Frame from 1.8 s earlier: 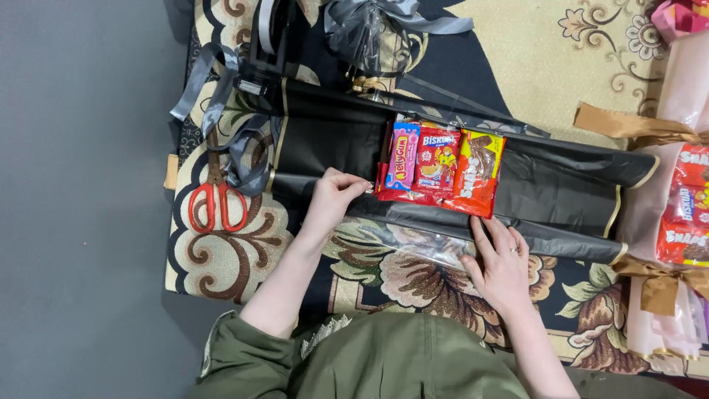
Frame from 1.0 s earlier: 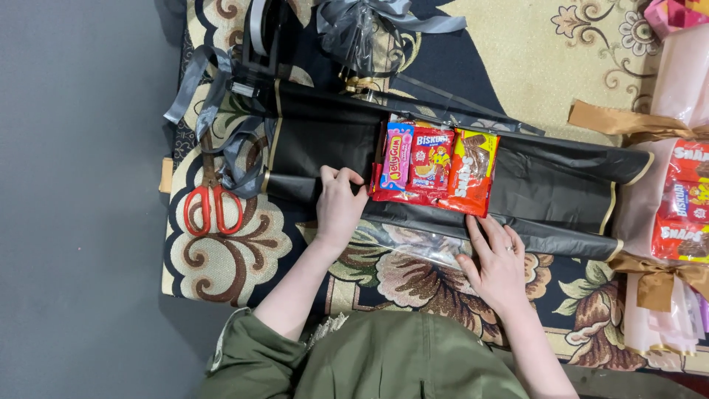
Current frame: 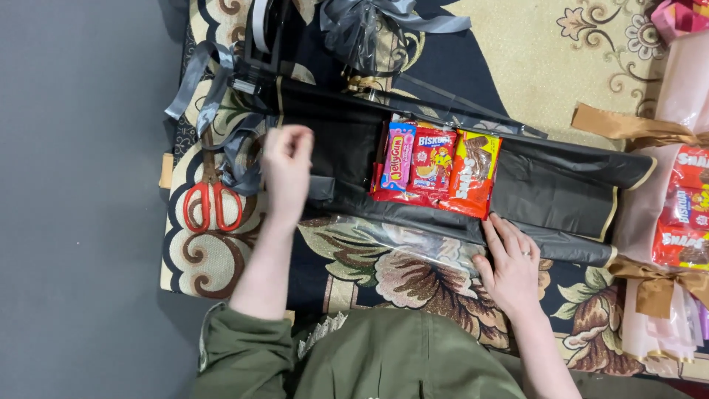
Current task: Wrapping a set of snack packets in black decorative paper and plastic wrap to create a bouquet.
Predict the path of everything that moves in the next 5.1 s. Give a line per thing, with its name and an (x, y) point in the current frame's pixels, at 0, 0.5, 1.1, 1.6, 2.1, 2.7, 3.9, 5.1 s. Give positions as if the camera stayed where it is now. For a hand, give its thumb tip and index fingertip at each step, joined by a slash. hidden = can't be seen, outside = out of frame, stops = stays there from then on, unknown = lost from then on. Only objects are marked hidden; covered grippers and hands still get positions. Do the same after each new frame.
loose gray satin ribbon: (224, 120) (224, 120) (224, 120) (224, 120) (199, 101) (252, 138) stops
left hand: (306, 137)/(310, 134) (247, 82)/(253, 82) (238, 84)/(236, 87) (245, 101)/(246, 105) (211, 103)/(218, 108) (482, 235)/(479, 237) (473, 259)/(475, 225) (473, 255)/(475, 220)
right hand: (472, 257)/(484, 221) (475, 256)/(486, 222) (471, 258)/(484, 221) (470, 259)/(484, 220) (488, 254)/(488, 221) (499, 246)/(497, 229) (490, 219)/(490, 217) (490, 208)/(498, 210)

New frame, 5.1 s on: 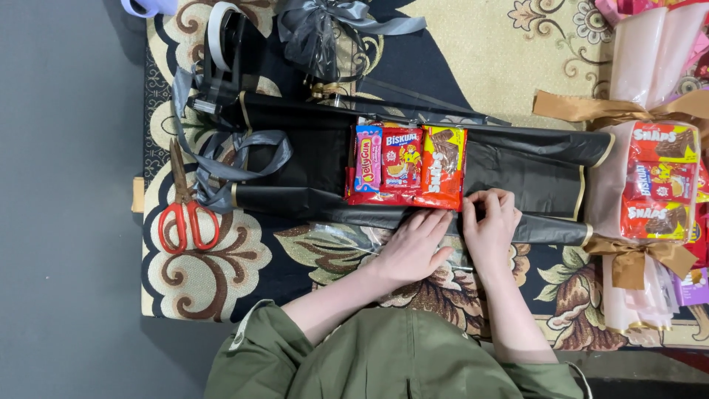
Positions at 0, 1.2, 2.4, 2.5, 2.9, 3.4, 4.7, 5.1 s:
loose gray satin ribbon: (220, 155) (185, 155) (183, 163) stops
left hand: (452, 249)/(450, 214) (150, 173)/(158, 164) (403, 174)/(398, 125) (402, 174)/(398, 127) (389, 189)/(382, 148) (374, 218)/(373, 216) (376, 198)/(375, 202) (388, 193)/(394, 190)
right hand: (464, 201)/(471, 202) (481, 192)/(484, 186) (420, 149)/(416, 130) (416, 151)/(415, 131) (462, 171)/(460, 147) (446, 227)/(445, 223) (412, 207)/(413, 194) (414, 208)/(421, 192)

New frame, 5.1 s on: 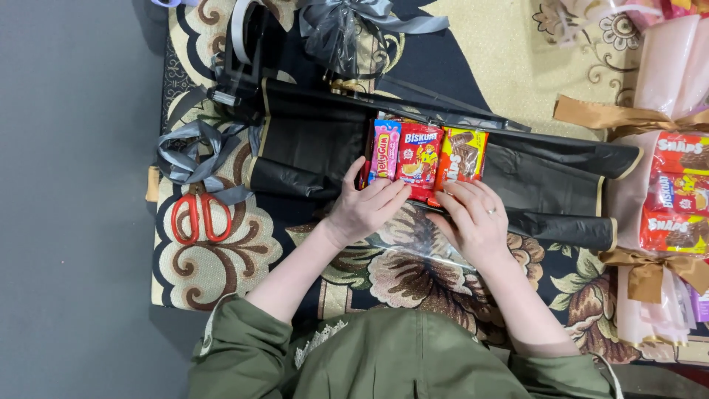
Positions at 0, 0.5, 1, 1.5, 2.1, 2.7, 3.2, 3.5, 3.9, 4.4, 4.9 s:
left hand: (403, 193)/(408, 190) (402, 190)/(405, 192) (403, 190)/(405, 190) (425, 202)/(426, 201) (428, 194)/(426, 197) (427, 190)/(430, 194) (429, 188)/(430, 195) (432, 187)/(429, 194) (433, 195)/(429, 193) (205, 70)/(214, 69) (226, 92)/(231, 92)
right hand: (428, 209)/(436, 194) (449, 210)/(449, 210) (434, 209)/(435, 207) (441, 203)/(442, 201) (467, 206)/(467, 201) (469, 203)/(470, 200) (471, 200)/(470, 202) (468, 201)/(469, 198) (467, 200)/(465, 204) stops

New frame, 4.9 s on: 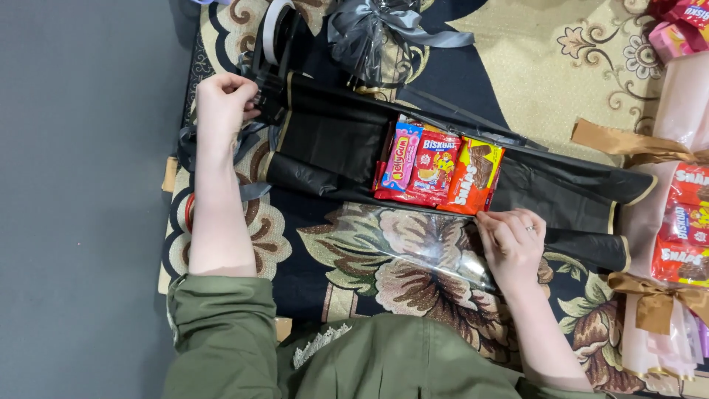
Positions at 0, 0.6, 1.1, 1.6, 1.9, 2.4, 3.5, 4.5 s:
left hand: (254, 89)/(259, 89) (254, 102)/(252, 103) (249, 104)/(249, 104) (412, 187)/(413, 178) (459, 217)/(477, 207) (458, 203)/(488, 195) (455, 198)/(490, 182) (457, 199)/(490, 182)
right hand: (478, 216)/(482, 221) (479, 214)/(478, 218) (479, 215)/(477, 218) (481, 216)/(479, 218) (489, 216)/(488, 216) (480, 205)/(494, 189) (474, 216)/(478, 217) (468, 211)/(473, 212)

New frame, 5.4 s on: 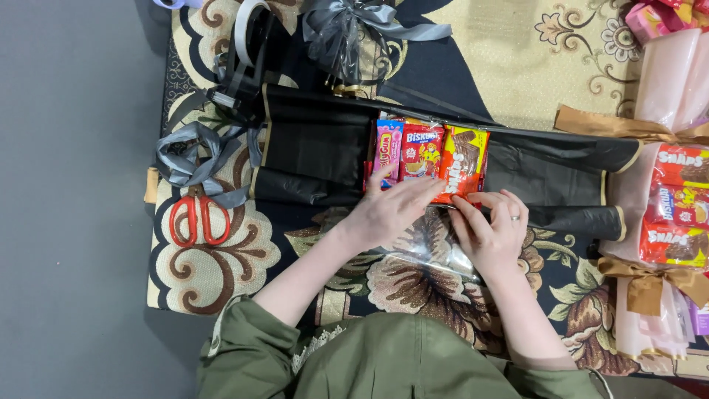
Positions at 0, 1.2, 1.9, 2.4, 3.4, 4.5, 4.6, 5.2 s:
black tape dispenser: (246, 61) (246, 61) (246, 61) (246, 61) (246, 61) (221, 52) (222, 55) (221, 58)
left hand: (426, 206)/(446, 188) (444, 195)/(440, 200) (442, 197)/(438, 207) (444, 193)/(442, 198) (207, 91)/(215, 85) (265, 104)/(213, 94) (230, 88)/(210, 87) (221, 78)/(221, 79)
right hand: (453, 205)/(455, 200) (458, 211)/(467, 208) (453, 216)/(459, 212) (458, 202)/(464, 201) (465, 198)/(476, 197) stops

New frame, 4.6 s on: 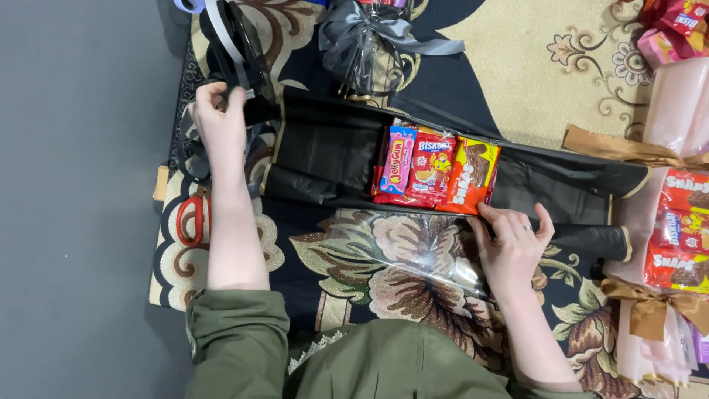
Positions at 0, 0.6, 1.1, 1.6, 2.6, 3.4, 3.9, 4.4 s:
left hand: (244, 92)/(224, 90) (235, 82)/(235, 83) (255, 108)/(253, 112) (243, 117)/(242, 121) (445, 205)/(478, 197) (439, 200)/(477, 177) stops
right hand: (475, 215)/(481, 211) (474, 215)/(481, 210) (473, 214)/(481, 210) (473, 214)/(482, 209) (480, 206)/(486, 201) (485, 216)/(489, 216) (463, 214)/(469, 217) (461, 209)/(469, 208)

